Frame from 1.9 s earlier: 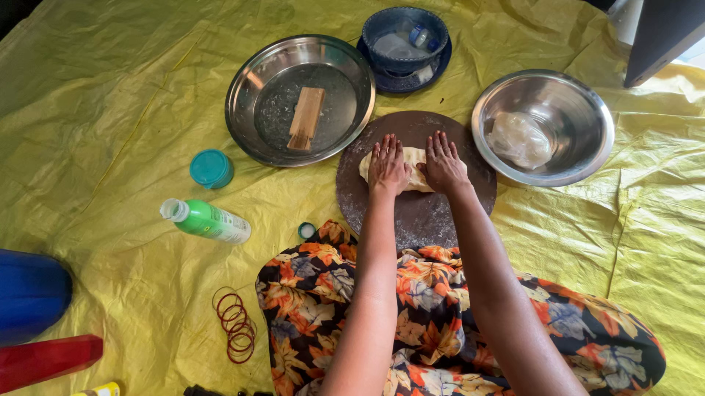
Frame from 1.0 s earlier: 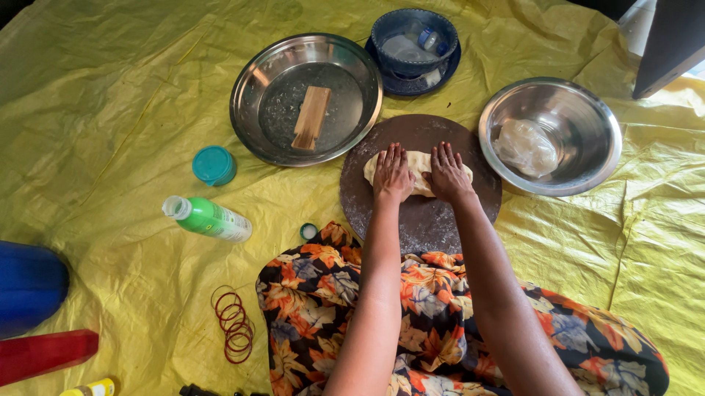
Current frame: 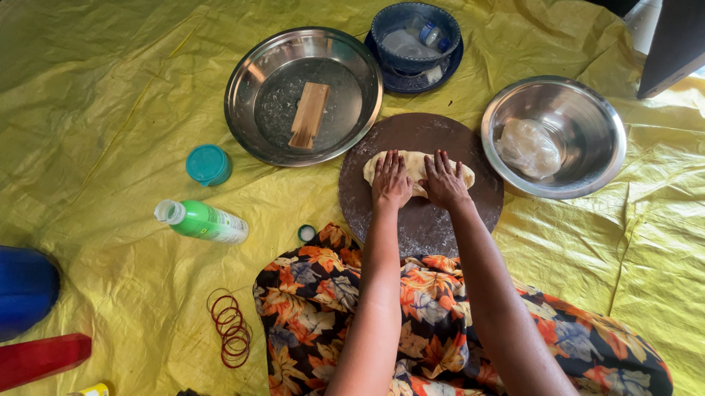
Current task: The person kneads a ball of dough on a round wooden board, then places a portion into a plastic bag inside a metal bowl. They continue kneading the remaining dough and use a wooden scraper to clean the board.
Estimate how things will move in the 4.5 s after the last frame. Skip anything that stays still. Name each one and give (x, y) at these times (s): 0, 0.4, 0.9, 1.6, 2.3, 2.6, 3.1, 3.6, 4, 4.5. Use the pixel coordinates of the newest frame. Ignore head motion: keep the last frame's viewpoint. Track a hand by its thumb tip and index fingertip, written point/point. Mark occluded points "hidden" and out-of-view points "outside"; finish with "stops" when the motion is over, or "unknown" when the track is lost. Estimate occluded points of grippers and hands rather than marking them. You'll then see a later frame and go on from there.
large lump of dough: (419, 173) (420, 173) (419, 174) (416, 178) (420, 181) (421, 185) (423, 190) (411, 185) (417, 192) (426, 211)
left hand: (410, 176)/(399, 154) (413, 176)/(400, 154) (405, 177)/(404, 147) (403, 172)/(407, 153) (402, 186)/(402, 173) (410, 216)/(405, 187) (423, 211)/(407, 172) (412, 210)/(404, 164) (408, 189)/(408, 178) (423, 234)/(408, 206)
right hand: (420, 180)/(428, 156) (417, 184)/(427, 156) (414, 187)/(426, 153) (419, 172)/(416, 150) (422, 200)/(427, 171) (430, 237)/(424, 194) (440, 212)/(460, 165) (409, 202)/(405, 162) (406, 195)/(416, 172) (436, 220)/(435, 194)

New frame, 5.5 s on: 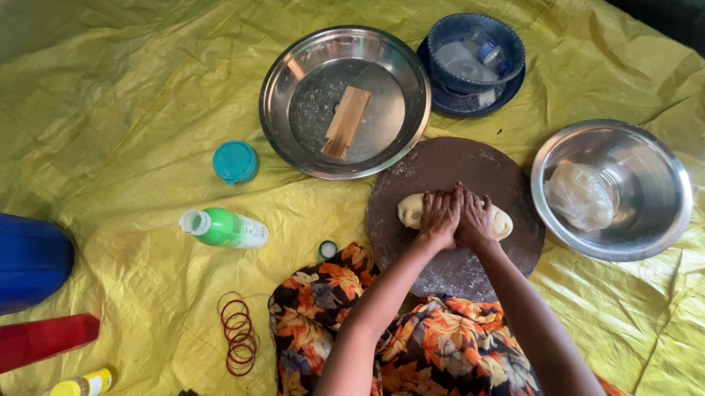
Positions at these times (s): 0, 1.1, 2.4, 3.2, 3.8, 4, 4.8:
large lump of dough: (454, 217) (425, 214) (437, 215) stops
small piece of dough: hidden (494, 270) (501, 261) (498, 250) (500, 256) (490, 242) (510, 241)
clear plastic bag of dough: (579, 196) (579, 196) (579, 196) (577, 201) (569, 189) (501, 184) (453, 254)
left hand: (450, 243)/(455, 183) (449, 211)/(452, 197) (464, 221)/(462, 187) (596, 208)/(607, 201) (566, 185)/(556, 173) (490, 182)/(486, 181) (453, 264)/(455, 260)
right hand: (448, 226)/(456, 181) (469, 258)/(470, 251) (478, 282)/(506, 241) (489, 275)/(512, 250) (479, 254)/(507, 226) (474, 264)/(503, 226) (501, 252)/(501, 249)

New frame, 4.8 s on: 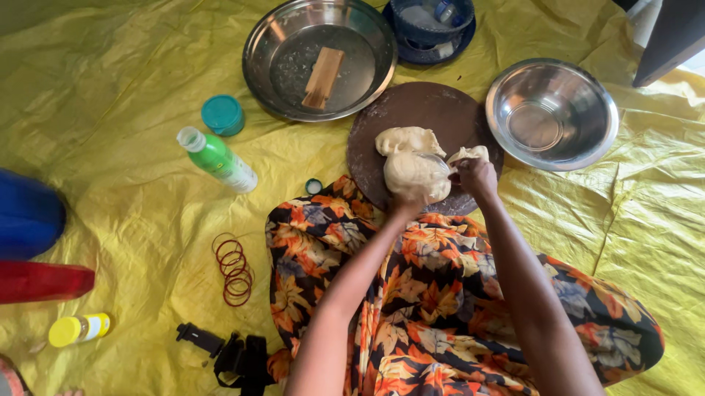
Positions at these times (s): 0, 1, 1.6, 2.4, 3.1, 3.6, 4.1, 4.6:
small piece of dough: (470, 156) (470, 156) (470, 156) (470, 156) (470, 156) (470, 156) (454, 149) (474, 157)
clear plastic bag of dough: (418, 176) (412, 178) (402, 164) (411, 160) (413, 150) (420, 158) (413, 153) (415, 147)
left hand: (418, 182)/(420, 184) (443, 242)/(437, 238) (435, 187)/(430, 190) (436, 129)/(431, 131) (438, 126)/(419, 128) (431, 158)/(407, 159) (411, 153)/(399, 135) (427, 155)/(423, 123)
right hand: (457, 166)/(457, 165) (454, 161)/(460, 156) (447, 148)/(444, 144) (425, 147)/(438, 137) (447, 129)/(445, 108) (455, 155)/(455, 154) (437, 165)/(449, 136) (468, 155)/(484, 142)

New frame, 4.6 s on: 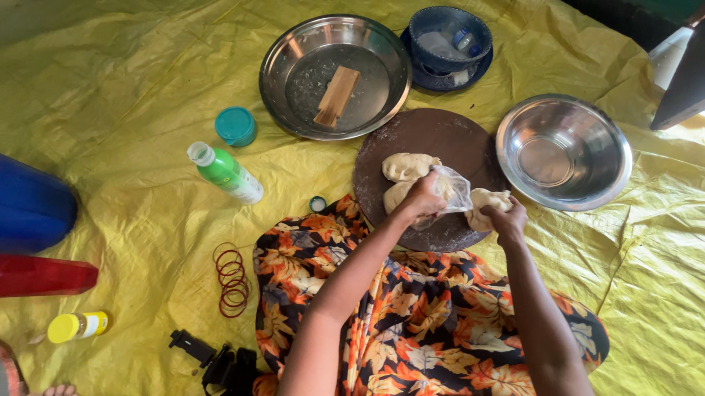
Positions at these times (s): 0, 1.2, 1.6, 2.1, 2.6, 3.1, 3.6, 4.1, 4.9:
small piece of dough: (487, 208) (434, 199) (423, 197) hidden hidden hidden hidden hidden hidden
clear plastic bag of dough: (427, 196) (415, 211) (408, 216) (418, 204) (422, 204) (418, 203) (430, 198) (444, 202) (440, 208)
left hand: (439, 206)/(437, 172) (415, 212)/(425, 177) (412, 207)/(428, 179) (400, 185)/(403, 161) (405, 193)/(414, 172) (402, 176)/(396, 179) (406, 159)/(409, 161) (415, 168)/(413, 167) (431, 168)/(435, 166)
right hand: (481, 207)/(499, 194) (438, 220)/(443, 188) (408, 206)/(436, 192) (446, 215)/(444, 233) (447, 224)/(444, 228) (465, 213)/(467, 214) (504, 188)/(509, 194) (494, 188)/(511, 181) (454, 186)/(448, 185)

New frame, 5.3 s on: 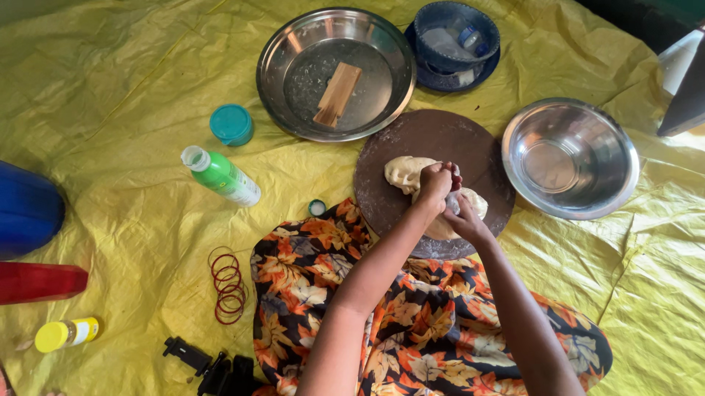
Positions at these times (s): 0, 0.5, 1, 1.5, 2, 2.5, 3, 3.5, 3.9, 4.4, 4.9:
large lump of dough: (408, 173) (408, 173) (408, 173) (408, 173) (408, 173) (408, 173) (408, 173) (436, 173) (419, 167) (408, 157) (409, 166)
clear plastic bag of dough: (454, 215) (453, 218) (489, 244) (493, 223) (481, 215) (537, 196) (552, 188) (549, 181) stops
left hand: (450, 165)/(454, 170) (414, 193)/(425, 214) (472, 206)/(494, 225) (462, 182)/(485, 191) (493, 199)/(511, 208) (530, 172)/(534, 177) (574, 233)/(569, 201) (403, 177)/(406, 163) (384, 182)/(377, 173) (386, 187)/(377, 178) (392, 187)/(381, 176)
right hand: (443, 210)/(445, 193) (491, 187)/(482, 197) (579, 205)/(567, 227) (527, 156)/(530, 161) (557, 182)/(558, 195) (574, 181)/(553, 183) (575, 195)/(556, 196) (510, 176)/(510, 178) (410, 196)/(403, 165) (426, 175)/(417, 157) (419, 195)/(414, 180)

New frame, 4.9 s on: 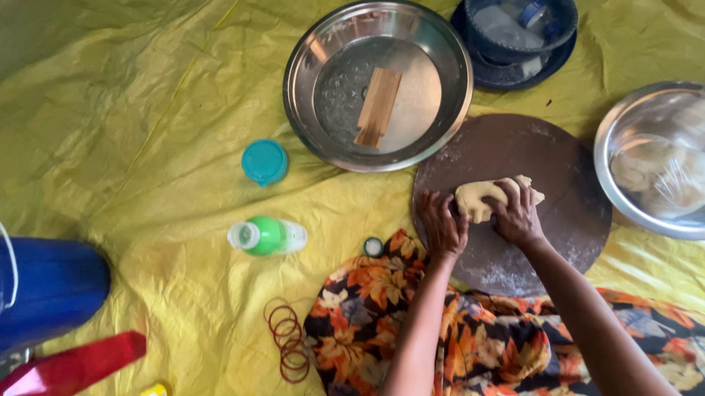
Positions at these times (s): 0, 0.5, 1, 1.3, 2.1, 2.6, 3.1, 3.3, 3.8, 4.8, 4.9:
large lump of dough: (492, 198) (509, 227) (501, 227) (498, 221) (555, 171) (509, 164) (456, 273) (510, 286) (586, 204) (553, 224) (543, 223)
left hand: (465, 214)/(447, 197) (474, 210)/(452, 189) (417, 203)/(398, 191) (410, 212)/(400, 203) (416, 218)/(428, 196) (419, 231)/(429, 202) (426, 225)/(403, 191) (452, 233)/(440, 182) (458, 263)/(450, 209) (450, 234)/(446, 210) (453, 230)/(450, 207)
right hand: (494, 213)/(488, 197) (525, 232)/(536, 216) (492, 243)/(500, 202) (499, 215)/(497, 195) (544, 189)/(578, 168) (500, 167)/(534, 166) (466, 265)/(452, 240) (521, 278)/(499, 259) (593, 221)/(572, 207) (538, 247)/(557, 185) (518, 258)/(530, 194)

